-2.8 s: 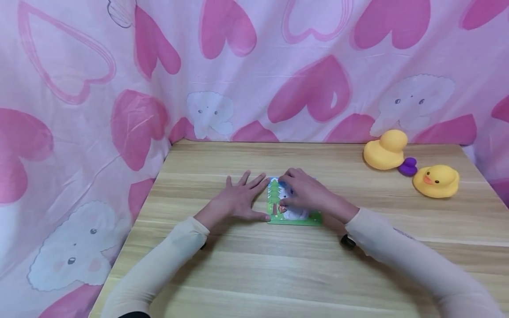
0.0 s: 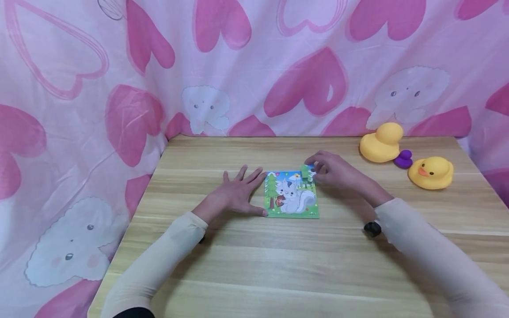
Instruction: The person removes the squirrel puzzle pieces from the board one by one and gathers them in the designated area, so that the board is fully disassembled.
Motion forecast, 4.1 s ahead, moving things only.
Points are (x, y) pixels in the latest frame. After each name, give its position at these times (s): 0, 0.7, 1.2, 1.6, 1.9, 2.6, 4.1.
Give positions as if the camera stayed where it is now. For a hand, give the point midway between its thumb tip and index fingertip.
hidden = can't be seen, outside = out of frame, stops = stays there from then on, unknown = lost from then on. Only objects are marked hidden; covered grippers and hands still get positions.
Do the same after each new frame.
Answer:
puzzle corner piece with green treetop: (308, 173) (325, 177) hidden hidden hidden hidden (324, 178)
puzzle edge piece with blue sky and squirrel ear: (291, 178) (291, 178) (291, 178) (291, 178) (289, 177) (287, 179) (325, 177)
right hand: (311, 173) (328, 177) (302, 180) (290, 185) (290, 185) (289, 182) (327, 180)

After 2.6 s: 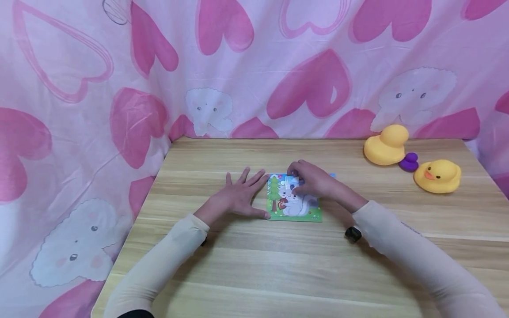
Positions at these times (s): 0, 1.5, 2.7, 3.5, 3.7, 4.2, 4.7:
puzzle edge piece with blue sky and squirrel ear: (289, 181) (327, 180) (344, 179) stops
right hand: (292, 185) (331, 182) (343, 180) (307, 189) stops

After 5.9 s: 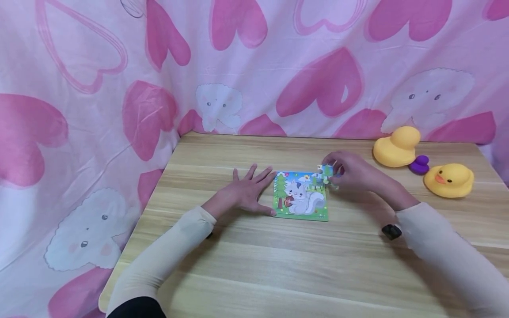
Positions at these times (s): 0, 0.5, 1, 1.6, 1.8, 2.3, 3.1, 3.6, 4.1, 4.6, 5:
puzzle corner piece with sky and small trees: (325, 174) (368, 175) (380, 185) stops
puzzle edge piece with tree and squirrel cheek: (284, 193) (284, 193) (284, 193) (284, 193) (284, 193) (284, 193) (283, 193) (286, 192) (289, 190) (303, 192) (334, 194)
right hand: (329, 175) (372, 176) (384, 187) (361, 180) (342, 178) (300, 193) (284, 197) (284, 196) (285, 196) (304, 195) (333, 197)

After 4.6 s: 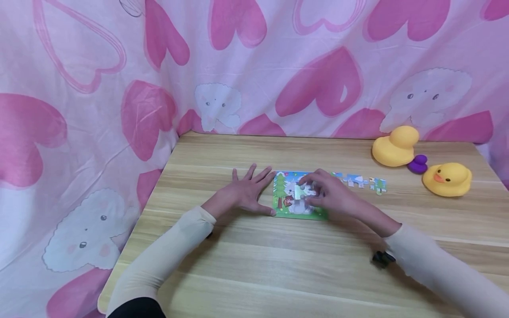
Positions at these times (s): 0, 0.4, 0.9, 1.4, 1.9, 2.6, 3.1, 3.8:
puzzle edge piece with tree and squirrel cheek: (302, 192) (333, 193) stops
white center puzzle piece with squirrel face: (299, 194) (299, 194) (299, 194) (299, 194) (299, 194) (299, 194) (299, 193) (314, 192)
right hand: (303, 194) (333, 196) (338, 199) (332, 196) (299, 199) (299, 192) (301, 192) (318, 189)

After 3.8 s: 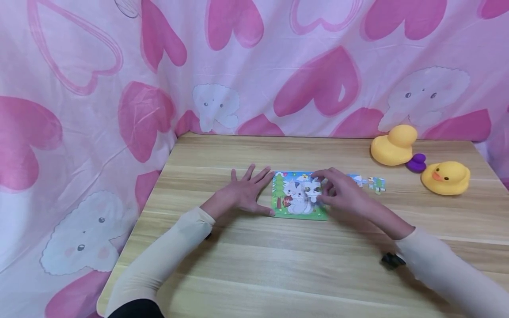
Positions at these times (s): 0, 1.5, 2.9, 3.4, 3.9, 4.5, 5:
white center puzzle piece with squirrel face: (313, 192) (353, 196) hidden hidden hidden (358, 200) (358, 200)
puzzle edge piece with white squirrel tail: (315, 196) (315, 196) (315, 195) (315, 194) (332, 190) (379, 198) (380, 203)
right hand: (316, 188) (354, 198) (312, 196) (312, 196) (333, 191) (383, 198) (383, 205)

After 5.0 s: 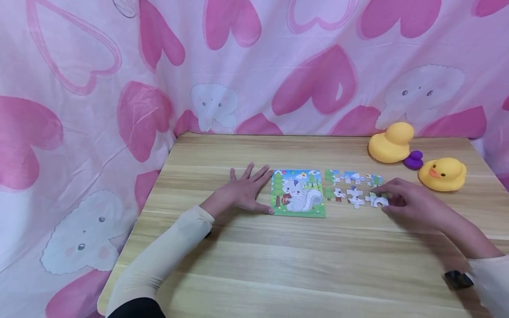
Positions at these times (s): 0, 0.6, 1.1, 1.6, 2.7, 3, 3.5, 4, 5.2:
puzzle corner piece with tree trunk and acorn: (281, 204) (281, 204) (281, 204) (281, 204) (283, 204) (284, 204) (291, 205) (334, 217) hidden
right hand: (381, 202) (336, 206) (295, 207) (285, 203) (283, 203) (283, 203) (294, 206) (335, 217) (313, 210)

